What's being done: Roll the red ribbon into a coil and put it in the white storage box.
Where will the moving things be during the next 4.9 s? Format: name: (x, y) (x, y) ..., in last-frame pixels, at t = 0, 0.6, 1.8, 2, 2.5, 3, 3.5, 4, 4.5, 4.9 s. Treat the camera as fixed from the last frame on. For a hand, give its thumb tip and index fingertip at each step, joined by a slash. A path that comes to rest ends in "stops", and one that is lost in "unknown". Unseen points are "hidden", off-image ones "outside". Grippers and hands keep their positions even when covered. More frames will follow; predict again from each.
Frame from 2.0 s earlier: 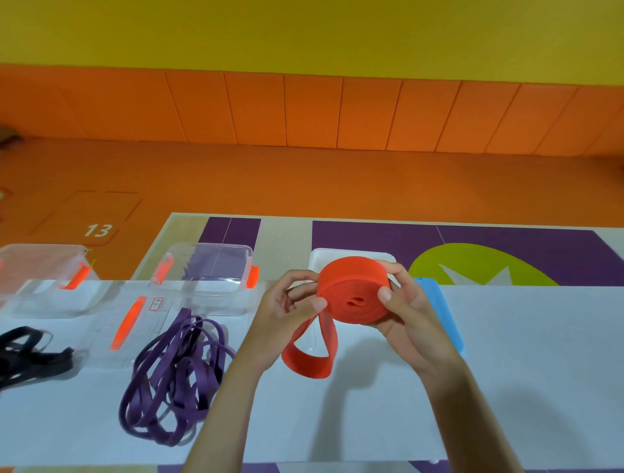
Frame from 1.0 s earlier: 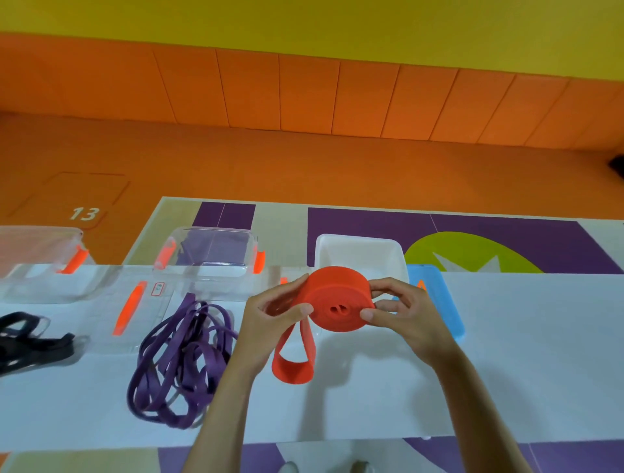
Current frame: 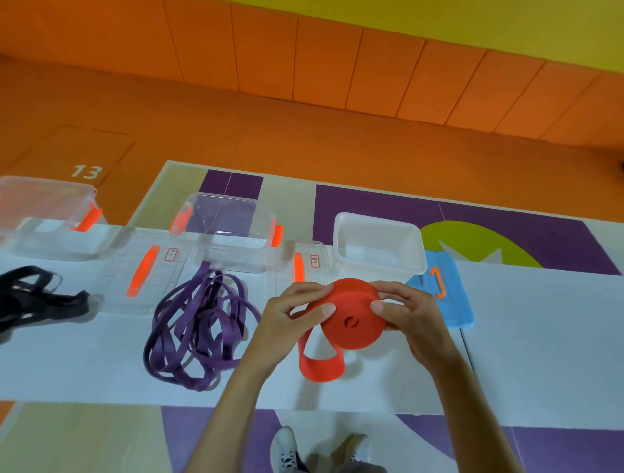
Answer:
red ribbon: (349, 316) (358, 310) (403, 218) (399, 219) (406, 230) (410, 218) (403, 229) (393, 232) (375, 247) (365, 256)
left hand: (333, 303)/(333, 284) (340, 299)/(332, 296) (390, 207)/(387, 206) (385, 209)/(382, 210) (395, 212)/(390, 213) (425, 232)/(395, 206) (415, 241)/(385, 214) (395, 232)/(382, 216) (366, 250)/(366, 233) (359, 256)/(354, 239)
right hand: (373, 302)/(368, 282) (384, 300)/(383, 279) (416, 223)/(417, 220) (417, 224)/(417, 224) (428, 227)/(424, 218) (422, 230)/(427, 221) (424, 220)/(424, 229) (413, 235)/(407, 232) (391, 250)/(391, 246) (375, 256)/(378, 258)

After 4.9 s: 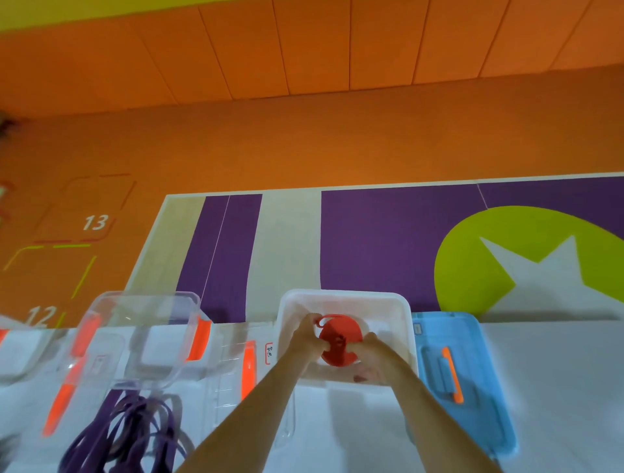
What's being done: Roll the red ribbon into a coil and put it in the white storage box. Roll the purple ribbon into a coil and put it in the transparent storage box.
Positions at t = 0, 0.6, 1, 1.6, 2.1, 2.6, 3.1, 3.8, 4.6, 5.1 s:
purple ribbon: (125, 437) (125, 437) (125, 437) (125, 437) (125, 437) (148, 466) (176, 462) outside (75, 472) (98, 443)
left hand: (324, 349)/(321, 317) (325, 348)/(323, 325) (326, 339)/(323, 317) (321, 389)/(327, 373) (241, 430)/(251, 406) outside outside/(82, 467) outside/(50, 453) outside outside
right hand: (345, 350)/(358, 341) (355, 348)/(360, 350) (355, 348)/(349, 351) (369, 392)/(361, 375) (321, 408)/(314, 398) outside/(200, 471) outside outside outside outside

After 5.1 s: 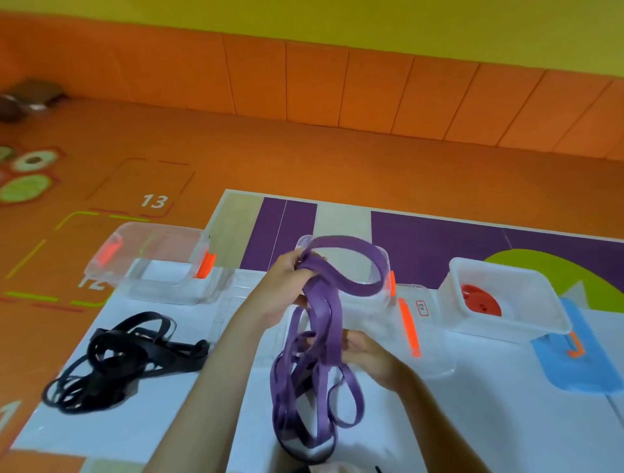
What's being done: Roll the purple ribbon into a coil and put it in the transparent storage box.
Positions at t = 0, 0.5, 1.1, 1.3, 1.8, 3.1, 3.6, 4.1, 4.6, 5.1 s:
purple ribbon: (317, 346) (319, 358) (323, 364) (326, 370) (316, 367) (325, 334) (299, 374) (316, 336) (329, 352) (324, 362)
left hand: (311, 272)/(327, 266) (253, 251)/(259, 262) (289, 291)/(303, 284) (277, 289)/(281, 278) (229, 261)/(244, 251) (249, 275)/(261, 268) (285, 265)/(280, 300) (332, 356)/(311, 372) (314, 318)/(309, 342) (337, 332)/(323, 307)
right hand: (330, 353)/(314, 341) (350, 299)/(337, 277) (330, 293)/(326, 254) (338, 311)/(332, 271) (344, 363)/(343, 364) (405, 274)/(377, 260) (349, 389)/(341, 336) (349, 268)/(334, 270) (364, 270)/(349, 270) (341, 271)/(333, 270)

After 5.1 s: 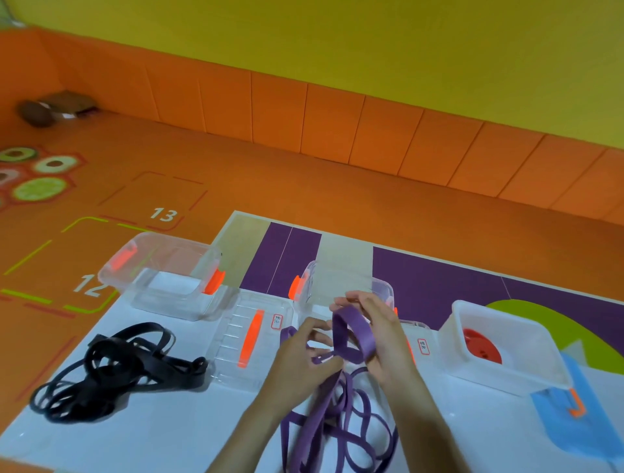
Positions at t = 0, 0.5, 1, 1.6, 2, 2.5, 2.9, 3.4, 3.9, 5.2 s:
purple ribbon: (336, 385) (336, 373) (343, 389) (322, 382) (343, 390) (358, 392) (355, 402) (350, 392) (353, 390) (358, 398)
left hand: (346, 359)/(334, 332) (342, 337)/(325, 342) (359, 369)/(333, 376) (331, 346)/(313, 367) (368, 363)/(355, 331) (367, 336)/(371, 316) (354, 340)/(359, 318) (357, 317)/(345, 294) (363, 318)/(358, 303) (354, 333)/(355, 319)
right hand: (354, 299)/(346, 298) (355, 292)/(342, 283) (333, 301)/(363, 304) (353, 289)/(358, 294) (374, 301)/(390, 299) (385, 314)/(389, 311) (373, 320)/(372, 315) (363, 309)/(351, 306) (351, 313)/(352, 320) (357, 326)/(369, 317)

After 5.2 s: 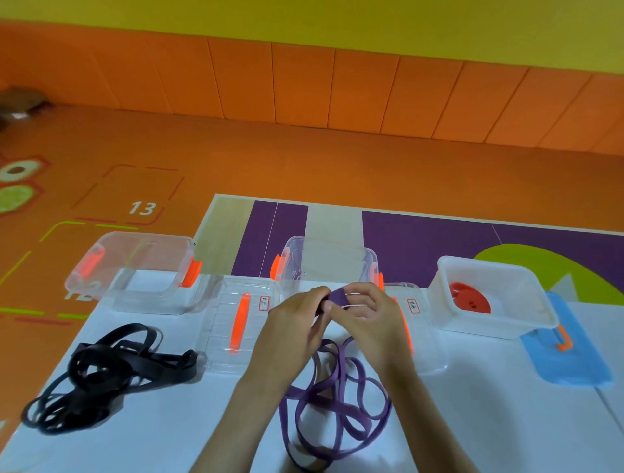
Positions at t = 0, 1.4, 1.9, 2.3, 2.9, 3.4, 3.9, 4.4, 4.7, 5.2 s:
purple ribbon: (336, 375) (332, 376) (335, 374) (334, 378) (328, 375) (322, 365) (321, 351) (326, 266) (318, 269) (345, 304)
left hand: (329, 310)/(328, 296) (336, 303)/(332, 291) (335, 308)/(336, 292) (337, 311)/(332, 292) (330, 311)/(331, 294) (317, 294)/(309, 284) (318, 293)/(316, 279) (324, 244)/(316, 243) (307, 259)/(305, 242) (340, 289)/(332, 285)
right hand: (329, 303)/(341, 292) (331, 304)/(343, 293) (336, 301)/(343, 295) (340, 302)/(337, 298) (345, 302)/(339, 296) (335, 301)/(322, 296) (345, 290)/(336, 283) (348, 247)/(347, 242) (331, 271)/(330, 268) (363, 297)/(357, 288)

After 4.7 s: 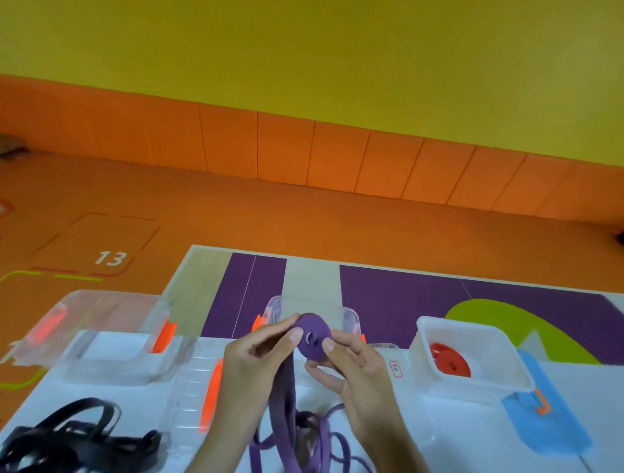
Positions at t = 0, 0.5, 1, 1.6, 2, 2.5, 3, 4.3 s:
purple ribbon: (309, 341) (335, 377) (395, 440) (378, 428) (339, 414) (301, 385) (299, 380) (332, 375)
left hand: (299, 332)/(296, 313) (330, 361)/(322, 357) (381, 422)/(390, 405) (358, 423)/(361, 410) (324, 397)/(328, 386) (291, 367)/(277, 349) (285, 372)/(279, 353) (320, 363)/(287, 350)
right hand: (322, 343)/(319, 338) (353, 370)/(346, 359) (405, 452)/(403, 429) (398, 429)/(382, 414) (357, 394)/(347, 396) (312, 384)/(306, 389) (314, 382)/(317, 369) (366, 382)/(358, 358)

